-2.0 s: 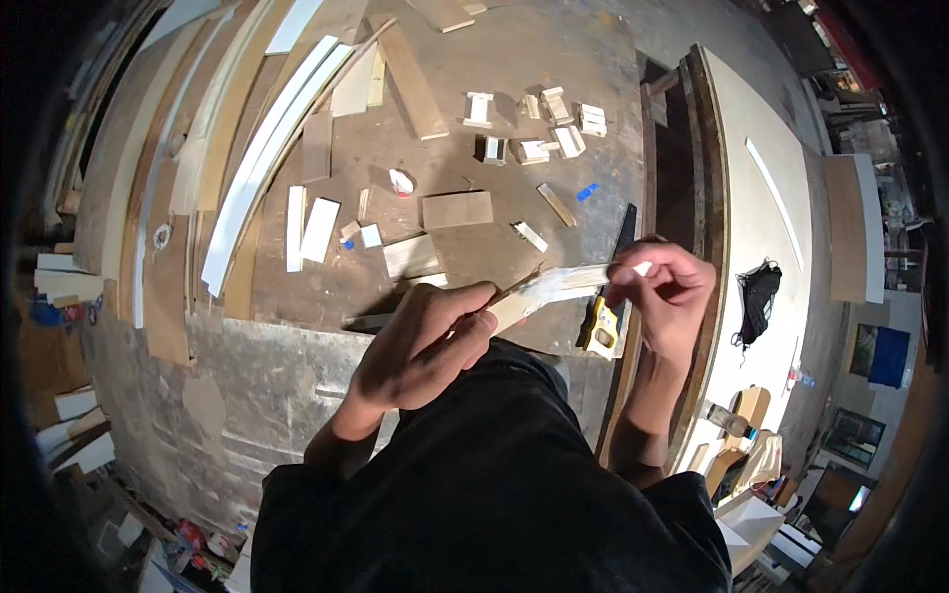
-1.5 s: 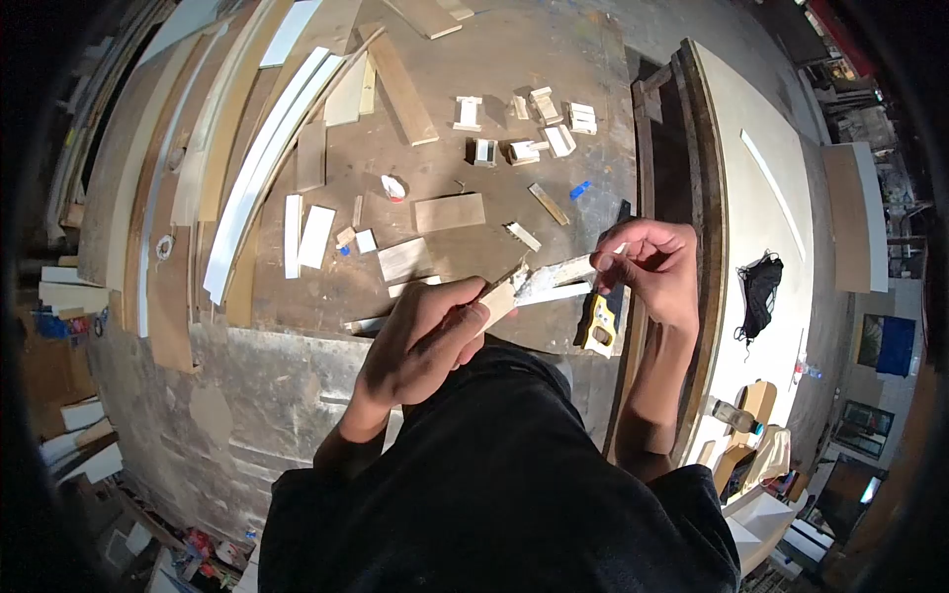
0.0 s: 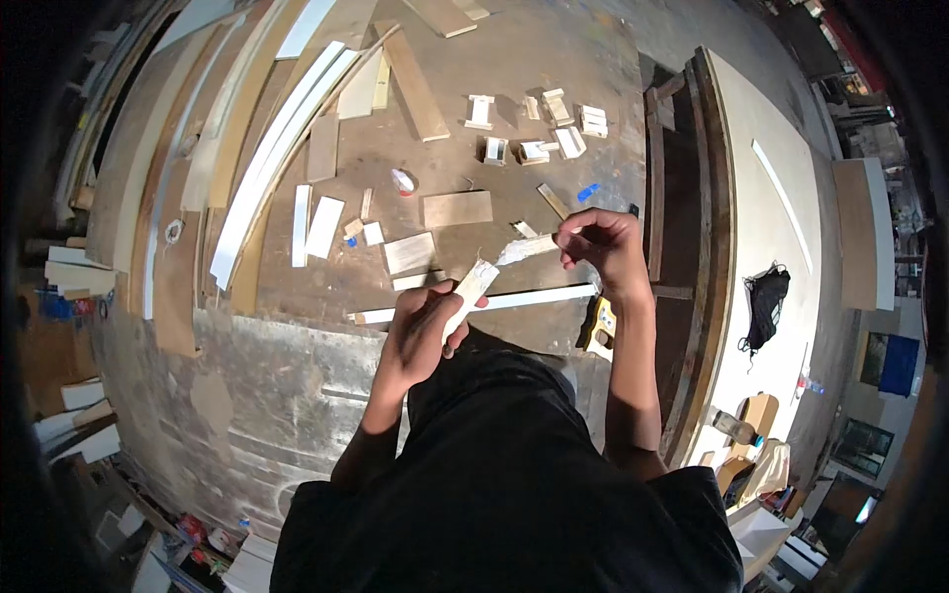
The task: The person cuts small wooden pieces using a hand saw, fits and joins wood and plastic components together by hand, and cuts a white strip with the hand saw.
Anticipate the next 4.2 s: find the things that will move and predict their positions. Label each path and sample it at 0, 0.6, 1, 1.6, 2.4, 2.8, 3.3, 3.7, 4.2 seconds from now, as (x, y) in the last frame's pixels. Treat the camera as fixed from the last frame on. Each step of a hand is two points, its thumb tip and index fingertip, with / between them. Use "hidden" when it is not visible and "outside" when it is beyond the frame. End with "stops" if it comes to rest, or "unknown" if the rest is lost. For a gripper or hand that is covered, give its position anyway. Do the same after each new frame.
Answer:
short bare wood strip: (469, 294) (463, 301) (452, 301) (423, 295) (327, 306) (328, 292) (331, 279) (358, 270) (424, 291)
short white-faced wood strip: (418, 280) (418, 280) (418, 280) (418, 280) (418, 280) (418, 280) (430, 269) (481, 277) (597, 296)
glue-tipped spreader stick: (529, 248) (516, 251) (503, 260) (471, 254) (401, 179) stops
left hand: (455, 290)/(480, 300) (450, 299)/(478, 308) (441, 299)/(468, 306) (414, 301)/(436, 294) (312, 302)/(339, 297) (313, 285)/(339, 280) (316, 270)/(346, 267) (337, 254)/(382, 249) (404, 273)/(451, 267)
right hand: (558, 236)/(561, 233) (543, 237)/(546, 230) (532, 255)/(527, 244) (497, 242)/(490, 232) (398, 182)/(401, 176) (418, 280)/(421, 264) (447, 284)/(443, 262) (494, 307)/(505, 258) (609, 323)/(623, 280)

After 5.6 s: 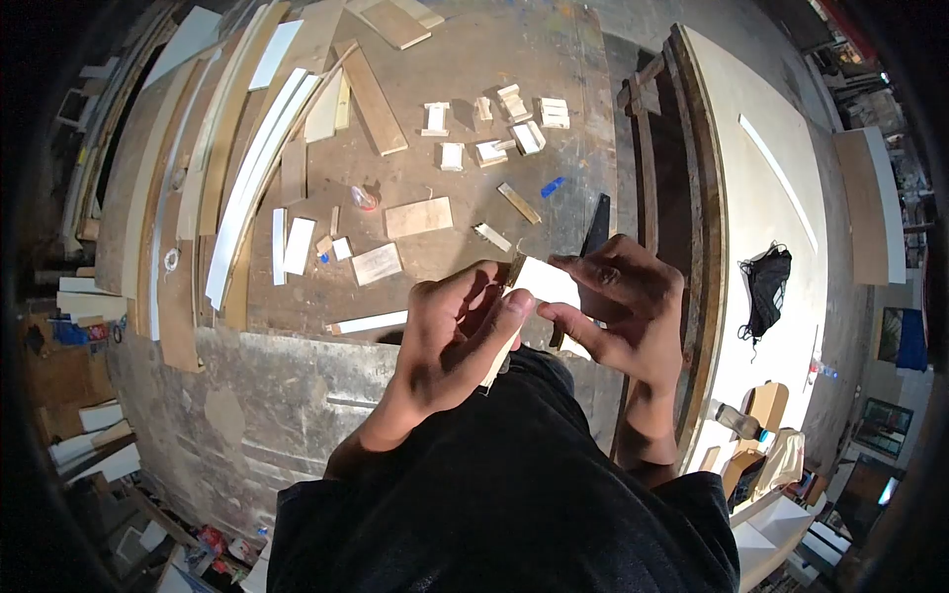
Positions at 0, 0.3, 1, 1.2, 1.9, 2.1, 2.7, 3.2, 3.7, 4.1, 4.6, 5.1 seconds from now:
short bare wood strip: (501, 338) (506, 334) (507, 345) (508, 343) (508, 332) (513, 334) (528, 336) (538, 325) (537, 341) (535, 348) (533, 340) (512, 316)
short white-faced wood strip: (555, 288) (553, 286) (554, 303) (553, 298) (559, 289) (562, 287) (573, 300) (576, 313) (579, 325) (573, 309) (572, 297) (569, 273)
left hand: (515, 297)/(514, 305) (522, 284)/(522, 298) (530, 305)/(524, 311) (532, 299)/(532, 302) (543, 283)/(530, 295) (548, 281)/(536, 291) (565, 309)/(548, 309) (556, 326)/(534, 323) (556, 335)/(531, 330) (572, 323)/(549, 319) (562, 299)/(540, 314) (527, 261)/(526, 273)
right hand: (550, 317)/(566, 263) (548, 318)/(566, 263) (554, 315)/(546, 283) (554, 311)/(548, 283) (555, 296)/(550, 275) (559, 296)/(554, 273) (573, 314)/(565, 280) (572, 329)/(568, 291) (576, 342)/(571, 300) (577, 326)/(569, 290) (570, 307)/(562, 285) (594, 292)/(596, 243)

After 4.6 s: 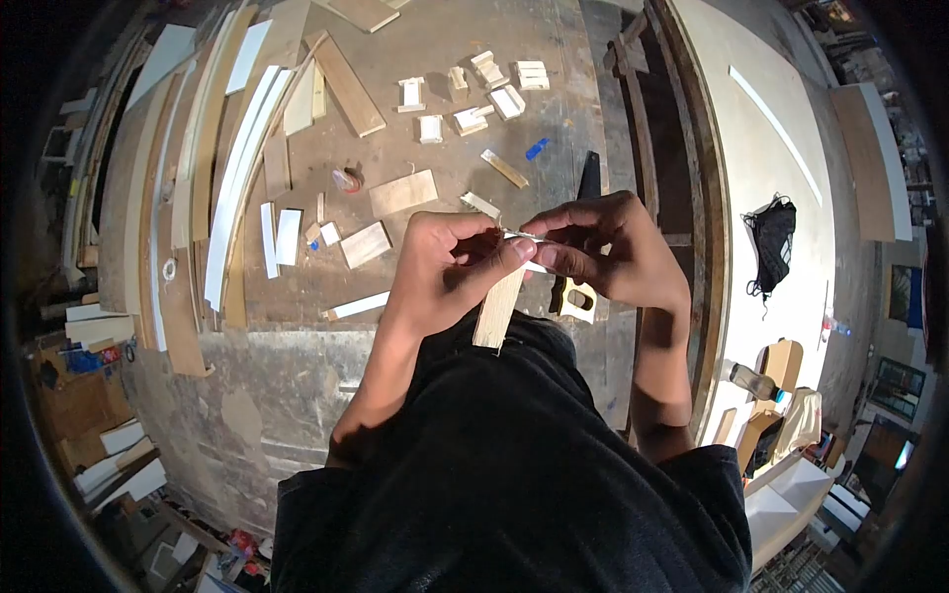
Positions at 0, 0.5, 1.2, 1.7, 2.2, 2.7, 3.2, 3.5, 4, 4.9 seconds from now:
short bare wood strip: (500, 296) (481, 274) (501, 255) (486, 261) (365, 283) (320, 285) (315, 273) (294, 262) (271, 261) (256, 247)
short white-faced wood strip: (540, 246) (538, 222) (518, 194) (491, 202) (384, 230) (342, 233) (325, 219) (292, 210) (261, 214) (252, 189)
small white plywood offcut: (480, 205) (480, 205) (480, 205) (480, 205) (480, 205) (480, 205) (480, 205) (480, 205) (480, 205) (358, 203)
left hand: (527, 247)/(507, 268) (490, 214)/(492, 227) (476, 223)/(483, 226) (457, 235)/(459, 232) (344, 247)/(356, 237) (307, 250)/(320, 243) (297, 239)/(308, 236) (270, 238)/(275, 234) (242, 244)/(248, 239) (232, 230)/(238, 220)
right hand: (537, 257)/(527, 234) (567, 240)/(566, 188) (519, 287)/(518, 269) (510, 281)/(502, 270) (411, 215)/(418, 194) (367, 214)/(369, 199) (401, 203)/(397, 204) (482, 202)/(475, 210) (409, 283)/(410, 279) (367, 199)/(363, 191)

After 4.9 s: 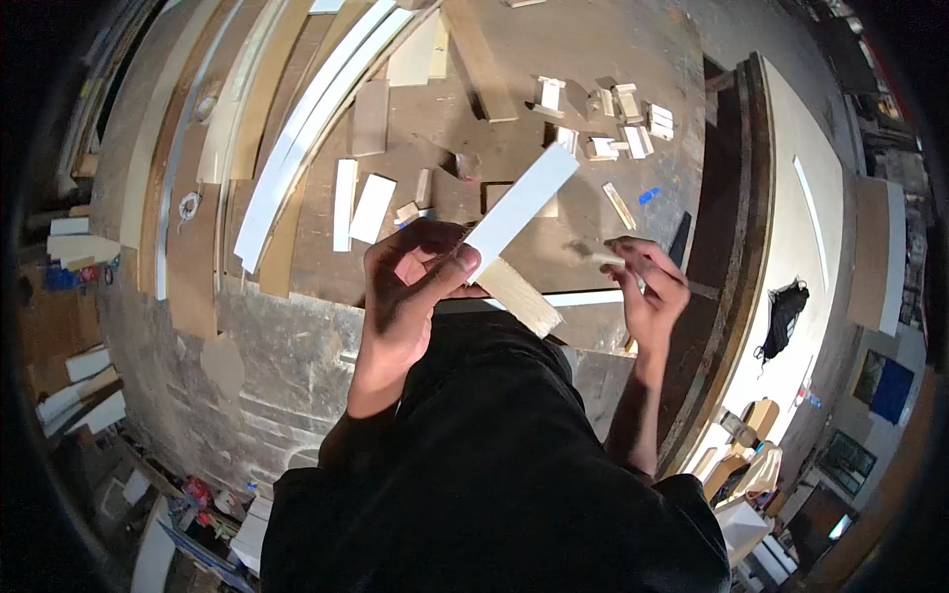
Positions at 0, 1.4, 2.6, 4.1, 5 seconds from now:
short bare wood strip: (516, 295) (554, 373) (598, 351) (645, 381) (625, 385)
short white-faced wood strip: (519, 206) (584, 292) (620, 273) (690, 321) (689, 393)
narrow plywood stick: (618, 205) (618, 205) (682, 295) (707, 365) (760, 380)
small white plywood offcut: (602, 258) (645, 358) (596, 249) stops
left hand: (466, 252)/(467, 235) (535, 318)/(532, 306) (576, 302)/(572, 297) (646, 334)/(642, 316) (646, 401)/(649, 361)
right hand: (617, 260)/(616, 251) (646, 373)/(651, 359) (689, 298)/(689, 292) (707, 369)/(718, 359) (754, 395)/(757, 389)

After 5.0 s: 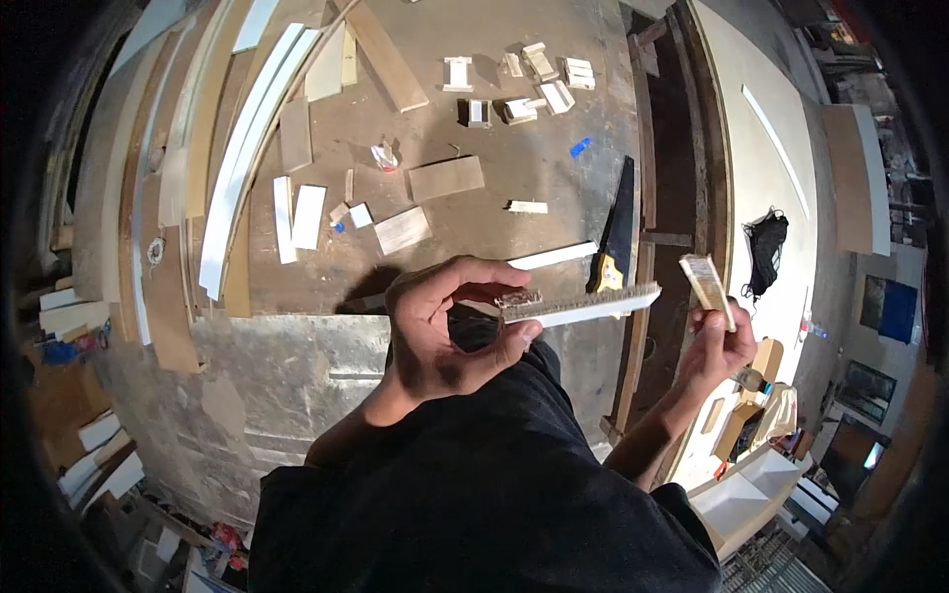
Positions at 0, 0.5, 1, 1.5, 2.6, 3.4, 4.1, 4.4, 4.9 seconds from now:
short bare wood strip: (492, 310) (484, 352) (477, 365) (466, 362) (444, 324) (477, 252) (517, 197) (530, 190) (531, 172)
short white-faced wood strip: (584, 308) (562, 352) (557, 371) (543, 372) (525, 340) (502, 217) (511, 160) (530, 157) (545, 149)
narrow plywood stick: (709, 291) (611, 339) (591, 364) (595, 363) (603, 325) (565, 268) (562, 208) (550, 224) (555, 226)
left hand: (527, 326)/(518, 278) (517, 362)/(507, 326) (516, 378)/(503, 341) (498, 379)/(486, 341) (478, 337)/(472, 275) (472, 220)/(472, 222) (494, 178)/(496, 179) (516, 170)/(513, 173) (533, 144)/(528, 147)
right hand: (712, 314)/(716, 306) (638, 357)/(652, 336) (621, 377)/(634, 356) (611, 382)/(629, 360) (613, 338)/(626, 322) (574, 275)/(574, 276) (567, 208)/(573, 196) (547, 193)/(541, 202) (575, 202)/(573, 214)

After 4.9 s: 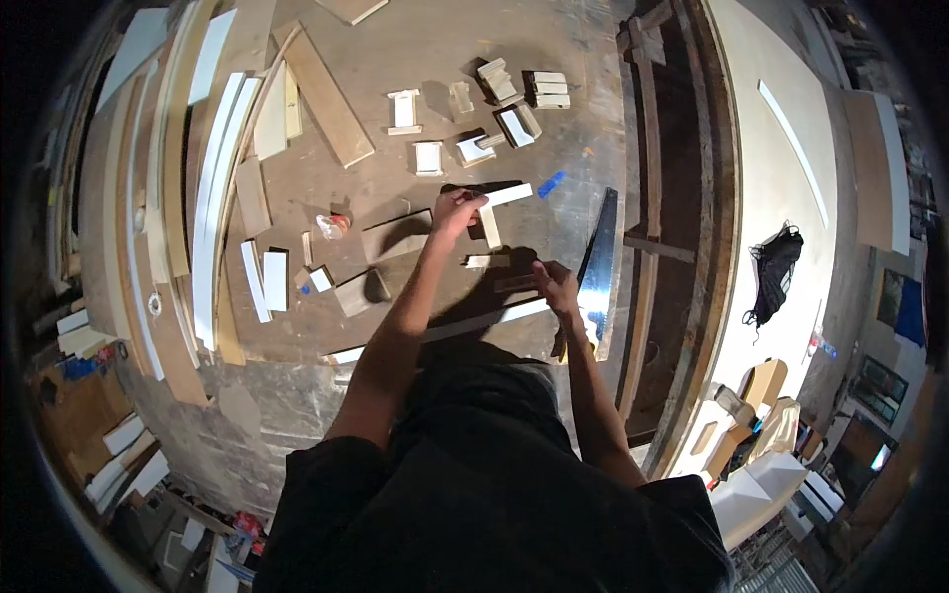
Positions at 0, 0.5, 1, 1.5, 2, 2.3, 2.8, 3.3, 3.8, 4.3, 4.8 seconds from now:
narrow plywood stick: (516, 283) (525, 282) (535, 272) (565, 190) stops
small white plywood offcut: (486, 261) (486, 261) (486, 261) (486, 261) (486, 261) (454, 276) (442, 281) (442, 281) (442, 281) (442, 281) hidden
yellow-handled hand saw: (596, 273) (596, 273) (596, 273) (596, 273) (592, 274) (588, 270) (585, 270) (599, 275) (635, 295) (698, 316) (684, 306)
long white strip: (452, 329) (452, 329) (452, 329) (452, 329) (452, 329) (452, 329) (452, 329) (455, 328) (454, 324) (463, 298) (429, 292)
left hand: (485, 197)/(482, 198) (496, 197)/(478, 185) (468, 268)/(453, 248) (452, 339)/(449, 324) (488, 284)/(479, 261) (443, 298)/(437, 271) (498, 331)/(495, 310) (507, 336)/(510, 322) (512, 327)/(510, 313) (535, 313)/(536, 295) (504, 300)/(502, 282)
right hand: (533, 263)/(536, 270) (550, 303)/(557, 288) (557, 287)/(556, 275) (578, 233)/(602, 225) (584, 346)/(603, 347) (579, 351)/(597, 346) (588, 352)/(599, 359) (606, 355)/(608, 361) (651, 368)/(657, 376) (715, 378)/(721, 388) (704, 361)/(713, 364)

